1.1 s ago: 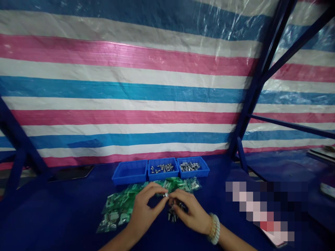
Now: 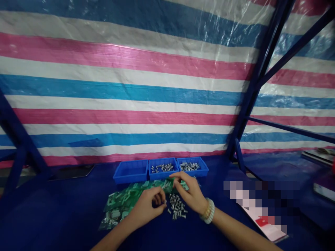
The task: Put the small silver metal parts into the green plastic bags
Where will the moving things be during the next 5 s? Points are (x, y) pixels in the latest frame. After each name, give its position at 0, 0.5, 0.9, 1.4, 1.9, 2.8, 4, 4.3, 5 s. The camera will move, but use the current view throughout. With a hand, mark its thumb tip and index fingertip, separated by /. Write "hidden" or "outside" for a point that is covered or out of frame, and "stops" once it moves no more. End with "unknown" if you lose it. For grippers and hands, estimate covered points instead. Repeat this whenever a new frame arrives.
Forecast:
small silver metal part: (165, 203) (164, 193) (168, 197) (166, 196) hidden hidden hidden hidden hidden
small silver metal part: hidden hidden hidden hidden hidden hidden (169, 191) (170, 194) (165, 175)
left hand: (164, 206)/(165, 204) (165, 196)/(164, 191) (170, 203)/(167, 195) (167, 198)/(167, 196) (163, 168)/(165, 166) (166, 216)/(172, 212) (165, 193)/(168, 193) (169, 197)/(171, 192) (164, 175)/(168, 174)
right hand: (176, 182)/(170, 179) (172, 196)/(166, 190) (172, 197)/(167, 197) (169, 197)/(168, 199) (178, 183)/(172, 184) (179, 184)/(173, 184) (172, 192)/(168, 188) (173, 192)/(170, 193) (175, 192)/(169, 185)

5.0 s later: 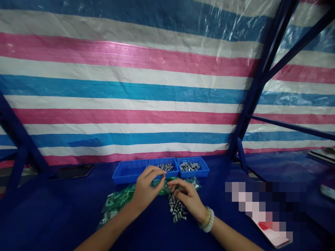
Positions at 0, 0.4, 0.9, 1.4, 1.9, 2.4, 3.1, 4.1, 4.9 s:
left hand: (163, 176)/(167, 174) (162, 181)/(168, 179) (170, 211)/(174, 209) (165, 189)/(169, 189) (170, 196)/(168, 187) (167, 193)/(169, 192) (160, 169)/(164, 168) (162, 200)/(164, 203) (168, 193)/(167, 191)
right hand: (174, 192)/(168, 185) (177, 184)/(173, 183) (178, 182)/(175, 183) (176, 190)/(170, 187) (172, 194)/(169, 193) (171, 194)/(167, 197) (176, 186)/(171, 183) (177, 185)/(173, 185) (173, 193)/(169, 193)

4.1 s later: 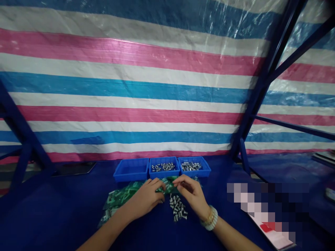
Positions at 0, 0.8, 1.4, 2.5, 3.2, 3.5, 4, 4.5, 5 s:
left hand: (162, 199)/(165, 202) (169, 193)/(167, 190) (170, 193)/(171, 191) (164, 191)/(167, 191) (172, 195)/(170, 189) (172, 195)/(170, 192) (166, 167)/(167, 162) (172, 197)/(176, 196) (165, 193)/(166, 193)
right hand: (177, 185)/(173, 184) (173, 193)/(169, 192) (172, 193)/(170, 196) (178, 187)/(171, 187) (174, 192)/(171, 192) (174, 191)/(172, 192) (179, 183)/(173, 181) (180, 182)/(174, 181) (178, 186)/(171, 184)

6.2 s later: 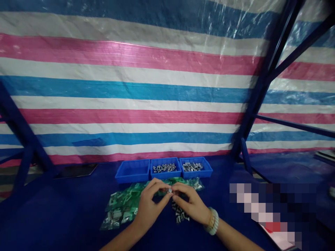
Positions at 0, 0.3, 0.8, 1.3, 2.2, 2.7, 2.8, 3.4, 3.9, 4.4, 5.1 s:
small silver metal part: hidden hidden hidden (169, 185) (173, 192) (171, 187) (168, 173) hidden hidden hidden hidden
left hand: (170, 190)/(171, 189) (166, 167)/(169, 161) (171, 198)/(174, 199) (168, 187)/(171, 184) (172, 193)/(172, 193) (170, 186)/(171, 185) (168, 173)/(170, 171) (172, 206)/(176, 205) (172, 208)/(175, 207) (171, 203)/(176, 205) (172, 192)/(171, 195)
right hand: (173, 195)/(169, 195) (183, 179)/(178, 177) (183, 180)/(178, 180) (176, 192)/(172, 185) (175, 192)/(174, 195) (172, 208)/(165, 193) (174, 201)/(168, 184) (183, 181)/(180, 176) (181, 182)/(179, 180) (180, 182)/(178, 182) (172, 200)/(171, 196)

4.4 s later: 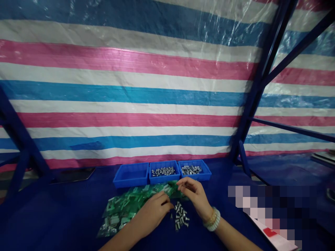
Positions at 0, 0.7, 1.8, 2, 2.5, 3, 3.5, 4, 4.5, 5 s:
small silver metal part: hidden (169, 199) (168, 191) hidden hidden hidden hidden hidden hidden hidden
small silver metal part: hidden hidden hidden (172, 215) (172, 217) (169, 201) (171, 202) (168, 200) (165, 174) hidden
left hand: (170, 207)/(175, 210) (170, 196)/(169, 199) (167, 191)/(169, 188) (163, 171)/(166, 166) (172, 221)/(173, 218) (168, 202)/(166, 202) (174, 210)/(169, 202) (168, 202)/(168, 202) (163, 175)/(166, 173) (164, 182)/(168, 178)
right hand: (179, 186)/(177, 186) (171, 205)/(170, 200) (172, 198)/(167, 196) (178, 189)/(172, 189) (180, 189)/(174, 191) (171, 203)/(167, 197) (171, 200)/(171, 201) (171, 200)/(170, 207) (175, 193)/(171, 190) (182, 181)/(182, 187)

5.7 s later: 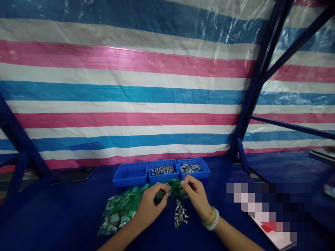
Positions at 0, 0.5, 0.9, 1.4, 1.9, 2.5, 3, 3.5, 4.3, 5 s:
small silver metal part: (168, 193) (169, 191) (170, 194) (170, 195) (167, 186) hidden hidden hidden hidden hidden
small silver metal part: hidden hidden hidden hidden hidden hidden hidden (172, 215) (168, 204) (172, 205)
left hand: (167, 195)/(170, 195) (168, 193)/(170, 186) (171, 198)/(169, 187) (170, 198)/(170, 195) (165, 187)/(170, 184) (169, 197)/(173, 195) (176, 228)/(178, 221) (168, 217)/(177, 219) (168, 205)/(166, 196) (175, 210)/(171, 205)
right hand: (181, 181)/(185, 191) (174, 194)/(168, 190) (174, 194)/(170, 193) (173, 194)/(171, 197) (173, 196)/(167, 192) (180, 186)/(175, 186) (183, 184)/(180, 184) (215, 177)/(219, 179) (171, 206)/(169, 201) (174, 202)/(174, 205)

